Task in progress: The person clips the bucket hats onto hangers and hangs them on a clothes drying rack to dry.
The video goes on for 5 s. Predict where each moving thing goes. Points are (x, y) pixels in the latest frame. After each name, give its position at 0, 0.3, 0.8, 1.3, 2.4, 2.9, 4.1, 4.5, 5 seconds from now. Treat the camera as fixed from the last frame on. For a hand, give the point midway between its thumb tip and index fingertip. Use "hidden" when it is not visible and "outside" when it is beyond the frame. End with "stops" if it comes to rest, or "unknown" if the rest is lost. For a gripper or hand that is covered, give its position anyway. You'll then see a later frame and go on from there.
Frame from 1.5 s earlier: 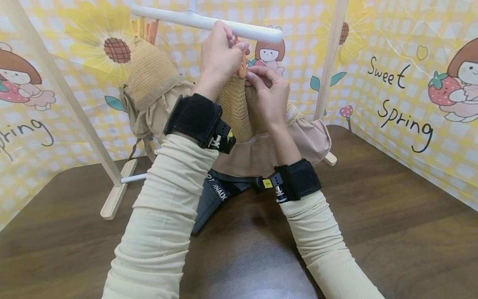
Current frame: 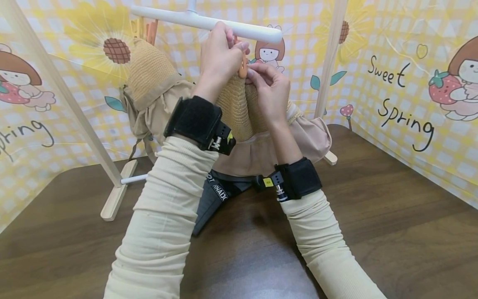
left hand: (233, 44) (233, 44) (235, 46) (237, 48) (238, 53) (245, 71) (235, 114) (226, 116) (219, 118)
right hand: (240, 70) (240, 69) (242, 69) (243, 68) (248, 74) (254, 77) (265, 74) (265, 74) (265, 82)

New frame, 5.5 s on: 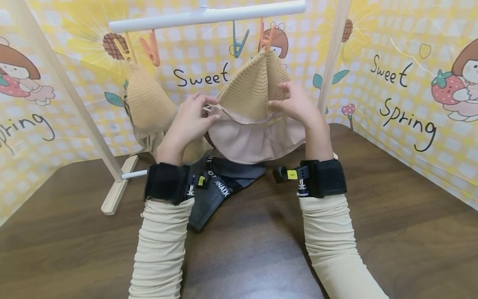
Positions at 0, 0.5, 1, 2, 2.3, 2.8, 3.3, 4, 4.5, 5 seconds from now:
tan woven bucket hat with fabric brim: (260, 111) (264, 105) (270, 103) (282, 103) (286, 103) (290, 103) (295, 104) (296, 104) (290, 106) (290, 106)
left hand: (211, 111) (220, 119) (251, 134) (273, 146) (258, 139) (246, 143) (243, 144) (245, 146) (246, 150) (249, 154)
right hand: (266, 95) (262, 100) (249, 94) (252, 117) (261, 116) (272, 112) (272, 124) (262, 140) (255, 143) (251, 148)

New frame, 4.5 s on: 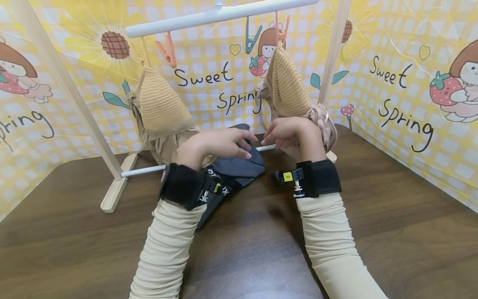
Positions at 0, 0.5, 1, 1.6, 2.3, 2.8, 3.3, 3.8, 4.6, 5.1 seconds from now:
right hand: (255, 142) (251, 147) (252, 153) (253, 158) (253, 160) (252, 159) (252, 158) (251, 156) (248, 150) (250, 140)

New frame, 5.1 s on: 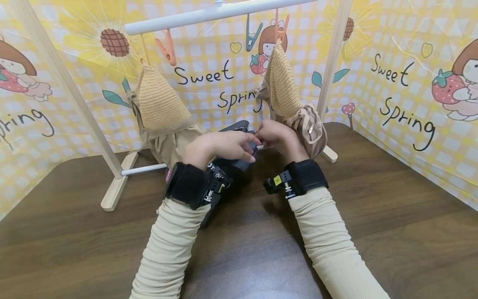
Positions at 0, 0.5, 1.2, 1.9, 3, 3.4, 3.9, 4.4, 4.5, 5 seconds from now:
dark gray bucket hat with lettered band: (226, 164) (228, 163) (234, 156) (238, 151) (245, 145) (252, 145) (257, 144) (258, 138) (259, 137) (261, 133)
right hand: (251, 139) (247, 128) (252, 104) (250, 98) (250, 88) (259, 88) (264, 91) (264, 84) (264, 83) (261, 78)

